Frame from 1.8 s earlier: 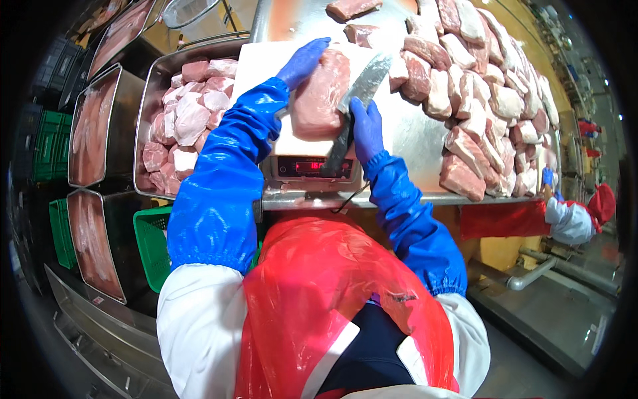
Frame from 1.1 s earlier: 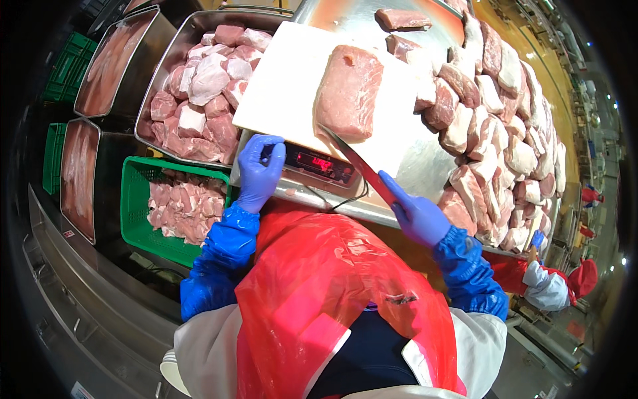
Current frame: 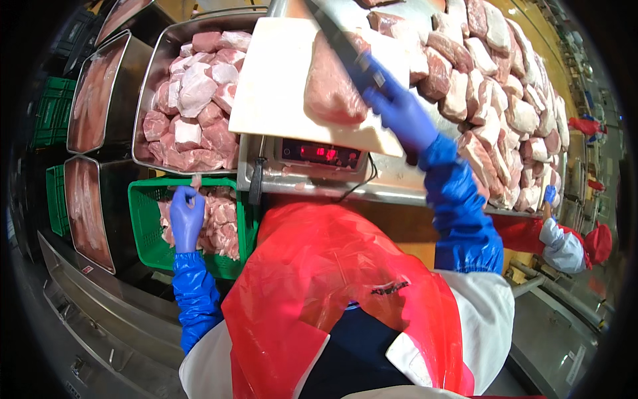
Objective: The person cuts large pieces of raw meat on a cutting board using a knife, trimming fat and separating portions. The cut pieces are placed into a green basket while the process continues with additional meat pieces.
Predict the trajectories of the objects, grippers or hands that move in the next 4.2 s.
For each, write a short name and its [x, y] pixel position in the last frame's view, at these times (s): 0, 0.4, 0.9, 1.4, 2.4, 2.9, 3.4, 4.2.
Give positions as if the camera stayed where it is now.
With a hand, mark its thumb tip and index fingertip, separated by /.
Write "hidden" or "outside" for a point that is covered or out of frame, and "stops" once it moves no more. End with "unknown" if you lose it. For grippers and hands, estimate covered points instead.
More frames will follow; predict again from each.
large black-handled knife: [361, 72] [371, 67] [335, 102] [397, 96] [366, 84] [297, 92] [400, 150] [385, 162]
lean pink pork loin: [334, 82] [331, 76] [348, 70] [342, 75] [331, 69] [341, 69] stops
fatty meat trimming: hidden hidden hidden hidden hidden hidden [249, 107] [165, 140]
left hand: [198, 196]/[195, 195] [316, 46]/[325, 40] [326, 117]/[327, 110] [325, 126]/[322, 112] [330, 135]/[331, 118] [318, 135]/[318, 124] [252, 110]/[253, 109] [172, 145]/[169, 137]
right hand: [364, 94]/[367, 59] [360, 73]/[377, 57] [366, 131]/[351, 98] [421, 141]/[416, 103] [385, 122]/[380, 82] [340, 124]/[307, 88] [445, 185]/[419, 155] [414, 192]/[404, 154]

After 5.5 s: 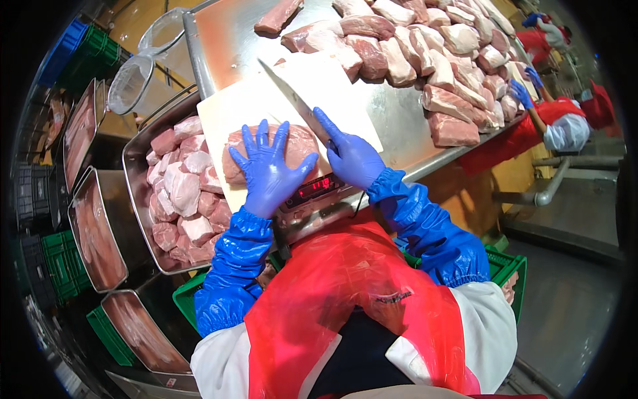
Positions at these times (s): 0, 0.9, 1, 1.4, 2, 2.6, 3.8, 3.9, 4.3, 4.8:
large black-handled knife: [311, 120] [350, 128] [334, 144] [254, 205] [355, 131] [347, 104] [289, 152] [302, 158] [348, 182] [326, 147]
lean pink pork loin: [271, 153] [291, 136] stops
left hand: [312, 159]/[286, 126] [279, 118]/[297, 104] [265, 118]/[298, 101] [166, 256]/[173, 248] [206, 220]/[188, 211] [262, 197]/[243, 180] [285, 169]/[281, 170] [287, 171]/[283, 173] [271, 179]/[268, 181] [283, 181]/[279, 178]
right hand: [335, 153]/[325, 112] [372, 146]/[347, 121] [349, 157]/[329, 124] [287, 216]/[261, 184] [355, 148]/[355, 112] [346, 109]/[347, 81] [298, 163]/[280, 129] [320, 172]/[299, 138] [380, 195]/[355, 165] [353, 176]/[337, 141]

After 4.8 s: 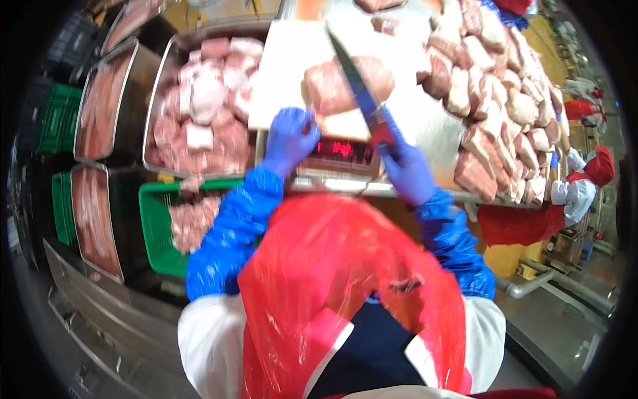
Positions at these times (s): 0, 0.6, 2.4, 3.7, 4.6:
large black-handled knife: [372, 112] [312, 96] [419, 98] [428, 122] [488, 172]
left hand: [312, 125]/[311, 119] [312, 135]/[301, 135] [248, 89]/[241, 76] [243, 71]/[242, 58] [444, 157]/[452, 137]
right hand: [382, 150]/[385, 111] [344, 134]/[323, 96] [415, 113]/[429, 90] [420, 128]/[426, 118] [479, 176]/[478, 175]

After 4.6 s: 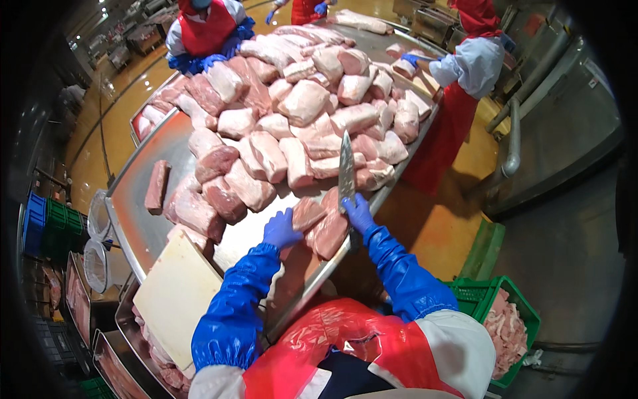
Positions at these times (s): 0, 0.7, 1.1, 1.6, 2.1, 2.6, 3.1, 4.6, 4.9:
large black-handled knife: [347, 185] [364, 142] [352, 148] [360, 140] [310, 152] [322, 106] [334, 153] [192, 251] [220, 243]
pork loin with a fat streak: [216, 163] [216, 163] [216, 163] [216, 163] [223, 167] [241, 163] [235, 158] [199, 308] [199, 308]
fat-covered pork piece: [249, 185] [264, 135] [265, 142] [289, 177] hidden hidden hidden hidden hidden
left hand: [301, 236]/[290, 212] [271, 139]/[254, 128] [268, 138]/[268, 136] [287, 197]/[281, 189] [220, 163]/[205, 161] [252, 181]/[239, 180] [256, 161]/[259, 139] [226, 349]/[219, 348] [251, 398]/outside
right hand: [343, 200]/[345, 198] [375, 162]/[373, 151] [353, 165]/[351, 158] [373, 162]/[369, 156] [316, 160]/[310, 154] [330, 114]/[327, 115] [340, 167]/[341, 171] [214, 269]/[206, 254] [240, 252]/[250, 262]

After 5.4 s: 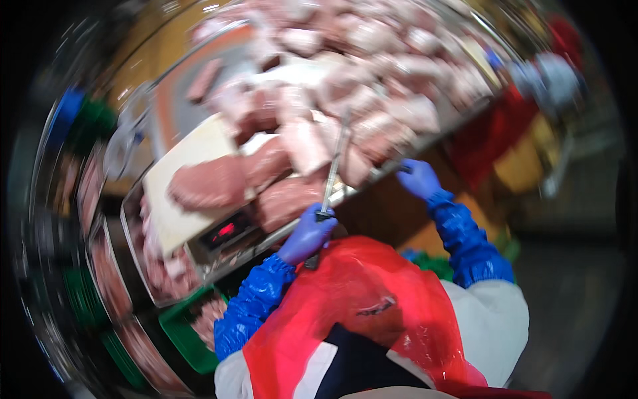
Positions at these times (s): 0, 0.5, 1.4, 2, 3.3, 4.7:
large black-handled knife: [391, 168] [438, 184] [393, 176] [368, 164] [243, 138] [215, 183]
pork loin with a fat streak: [209, 184] [209, 184] [209, 184] [209, 184] [213, 182] [187, 181]
honing steel with black handle: [333, 175] [369, 181] [355, 175] [321, 173] hidden hidden
left hand: [335, 221]/[333, 215] [359, 229]/[356, 222] [351, 224]/[346, 217] [319, 232]/[314, 221] [203, 188]/[182, 183] [182, 207]/[176, 207]
right hand: [397, 172]/[400, 170] [445, 197]/[456, 205] [400, 185]/[414, 184] [376, 171]/[391, 177] [232, 129]/[240, 132] [230, 201]/[213, 163]

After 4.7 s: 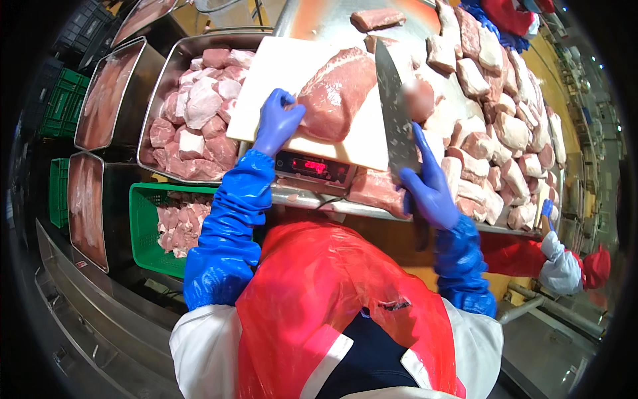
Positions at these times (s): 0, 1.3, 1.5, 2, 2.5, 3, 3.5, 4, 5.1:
large black-handled knife: [402, 145] [352, 92] [354, 112] [380, 157] [295, 85] [295, 71] [378, 180] [420, 154] [384, 195]
pork loin with a fat streak: [336, 95] [331, 94] [340, 88] [340, 88] [340, 88] [340, 88] [340, 88] [331, 81] [301, 97]
pork end slice: hidden hidden hidden hidden [295, 120] [290, 110] [206, 79] hidden hidden
left hand: [300, 108]/[291, 102] [308, 86]/[310, 74] [287, 113]/[282, 103] [307, 118]/[303, 114] [291, 123]/[287, 120] [276, 105]/[275, 103] [190, 89]/[185, 85] [375, 107]/[382, 97] [326, 104]/[322, 80]
right hand: [404, 174]/[415, 128] [343, 102]/[360, 80] [364, 139]/[367, 103] [431, 186]/[400, 160] [317, 129]/[306, 88] [300, 117]/[305, 72] [410, 222]/[393, 188] [412, 178]/[431, 156] [400, 218]/[388, 184]

